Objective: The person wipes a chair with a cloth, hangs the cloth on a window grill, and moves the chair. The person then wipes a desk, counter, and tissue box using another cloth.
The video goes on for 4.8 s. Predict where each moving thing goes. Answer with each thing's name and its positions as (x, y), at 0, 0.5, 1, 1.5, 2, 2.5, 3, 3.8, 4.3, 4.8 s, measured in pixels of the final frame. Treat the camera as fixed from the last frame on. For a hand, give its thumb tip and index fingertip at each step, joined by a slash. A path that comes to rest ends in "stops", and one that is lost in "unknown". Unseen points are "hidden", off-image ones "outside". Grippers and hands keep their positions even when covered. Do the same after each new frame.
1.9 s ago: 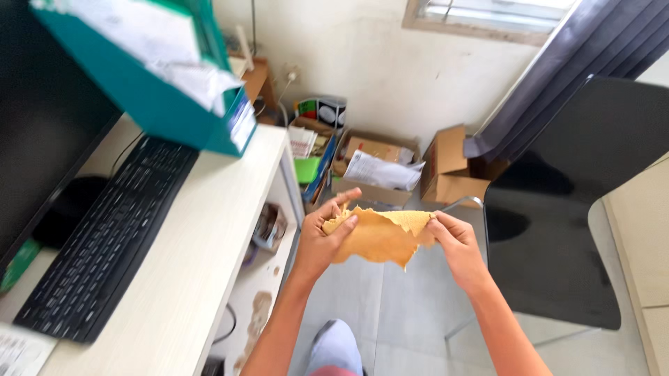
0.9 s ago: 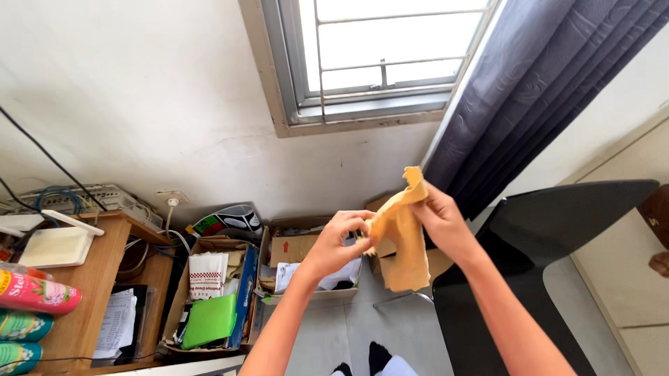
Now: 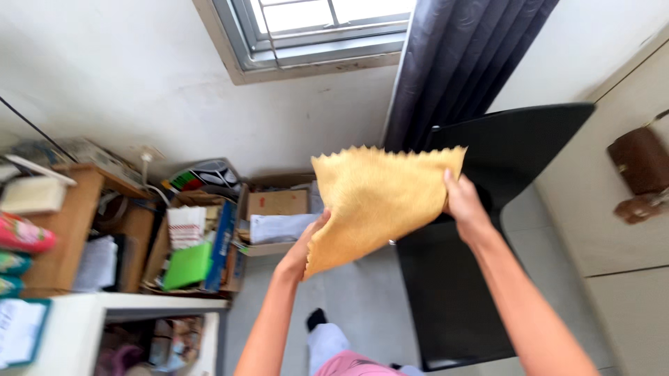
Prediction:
yellow cloth with zigzag edges: (380, 201) (438, 257) (466, 250) (469, 251) (483, 268) (491, 240) (516, 206) (531, 211) (490, 119) (435, 137)
left hand: (323, 210)/(342, 210) (383, 233)/(387, 232) (394, 247)/(390, 238) (461, 233)/(456, 241) (470, 230)/(450, 199) (485, 198)/(483, 201) (441, 234)/(437, 229) (416, 199)/(416, 217) (415, 146)/(412, 137) (411, 154)/(411, 147)
right hand: (447, 169)/(433, 170) (494, 253)/(489, 229) (525, 252)/(524, 233) (476, 251)/(479, 247) (493, 254)/(476, 240) (507, 223)/(485, 215) (541, 193)/(523, 183) (551, 197)/(531, 189) (475, 131)/(486, 103) (426, 163)/(418, 137)

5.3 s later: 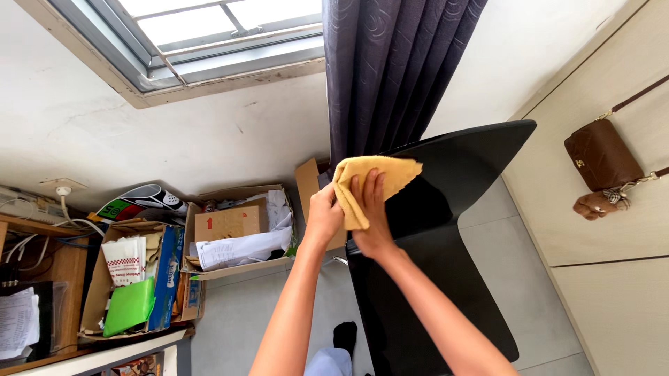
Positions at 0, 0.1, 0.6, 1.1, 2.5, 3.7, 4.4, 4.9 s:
yellow cloth with zigzag edges: (369, 184) (408, 167) (371, 193) (385, 192) (410, 183) (499, 142) (505, 142) (383, 216)
left hand: (346, 190)/(349, 181) (347, 186)/(347, 174) (340, 188)/(349, 177) (337, 186)/(344, 177) (349, 190)/(347, 176) (350, 191)/(348, 177) (350, 189)/(347, 177) (346, 208)/(344, 197)
right hand: (358, 205)/(371, 172) (405, 179)/(416, 153) (348, 212)/(367, 181) (367, 214)/(385, 181) (392, 186)/(408, 174) (464, 140)/(498, 134) (480, 146)/(510, 140) (403, 193)/(384, 198)

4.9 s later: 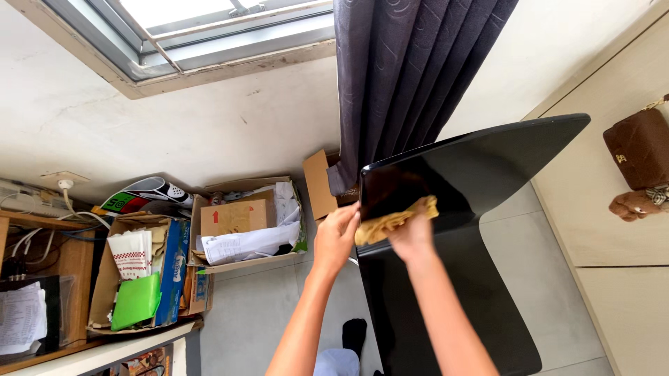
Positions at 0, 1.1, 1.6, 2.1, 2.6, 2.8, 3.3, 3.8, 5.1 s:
yellow cloth with zigzag edges: (395, 219) (402, 165) (390, 166) (428, 283) (417, 192) (398, 242) (425, 171) (419, 218) (478, 219)
left hand: (355, 212)/(355, 199) (335, 218)/(346, 210) (333, 218)/(348, 209) (354, 226)/(356, 211) (354, 226)/(357, 213) (352, 227)/(354, 212) (356, 227)/(358, 211) (357, 228)/(360, 212) (361, 228)/(361, 219)
right hand: (419, 196)/(397, 200) (368, 207)/(369, 177) (357, 201)/(357, 171) (456, 264)/(444, 266) (399, 202)/(424, 187) (400, 235)/(402, 237) (387, 203)/(421, 181) (436, 210)/(428, 203) (472, 212)/(468, 208)

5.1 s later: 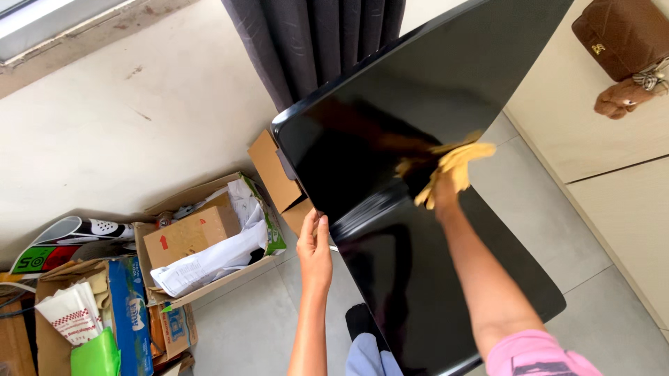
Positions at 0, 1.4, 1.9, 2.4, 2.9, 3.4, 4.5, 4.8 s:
yellow cloth with zigzag edges: (454, 170) (446, 201) (431, 185) (420, 202) (382, 229) (436, 196) (485, 254) (482, 262)
left hand: (324, 218)/(322, 207) (359, 245)/(341, 226) (362, 240)/(339, 221) (365, 232)/(341, 214) (365, 235)/(340, 216) (362, 234)/(342, 217) (379, 247)/(362, 228) (392, 247)/(369, 231)
right hand: (446, 165)/(440, 161) (420, 208)/(425, 187) (404, 191)/(409, 172) (400, 217)/(402, 193) (372, 247)/(366, 232) (414, 195)/(422, 173) (464, 253)/(474, 232) (460, 263)/(469, 244)

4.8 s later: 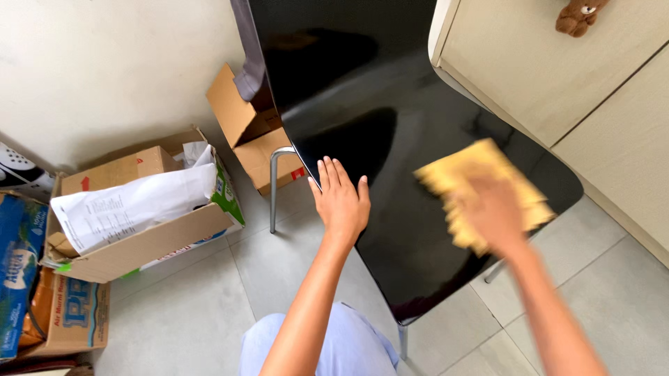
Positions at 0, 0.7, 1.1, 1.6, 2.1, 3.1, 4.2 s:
yellow cloth with zigzag edges: (484, 195) (496, 189) (542, 169) (469, 210) (407, 263) (540, 159) (366, 228)
left hand: (362, 177)/(332, 160) (359, 178)/(329, 158) (357, 175)/(330, 157) (346, 173)/(322, 162) (349, 178)/(323, 162) (346, 178)/(320, 163) (286, 186)/(284, 177)
right hand: (455, 199)/(466, 177) (466, 188)/(483, 161) (519, 158)/(530, 137) (441, 211)/(449, 186) (380, 287)/(375, 252) (511, 150)/(532, 129) (341, 252)/(330, 218)

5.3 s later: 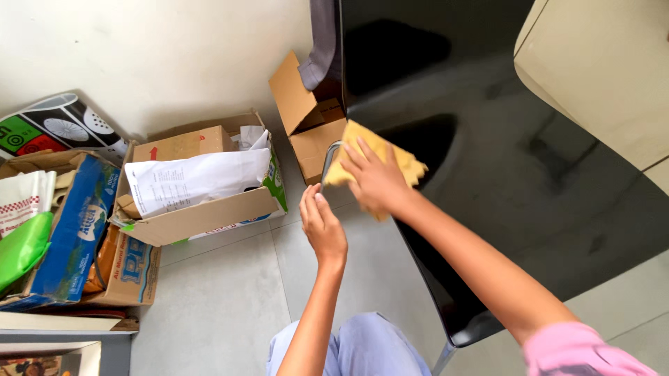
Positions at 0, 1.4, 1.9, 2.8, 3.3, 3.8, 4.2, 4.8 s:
yellow cloth with zigzag edges: (373, 167) (515, 339) hidden hidden hidden outside outside hidden
left hand: (317, 196)/(319, 185) (396, 299)/(373, 266) unknown
right hand: (350, 182)/(345, 159) (487, 339)/(497, 300) outside unknown

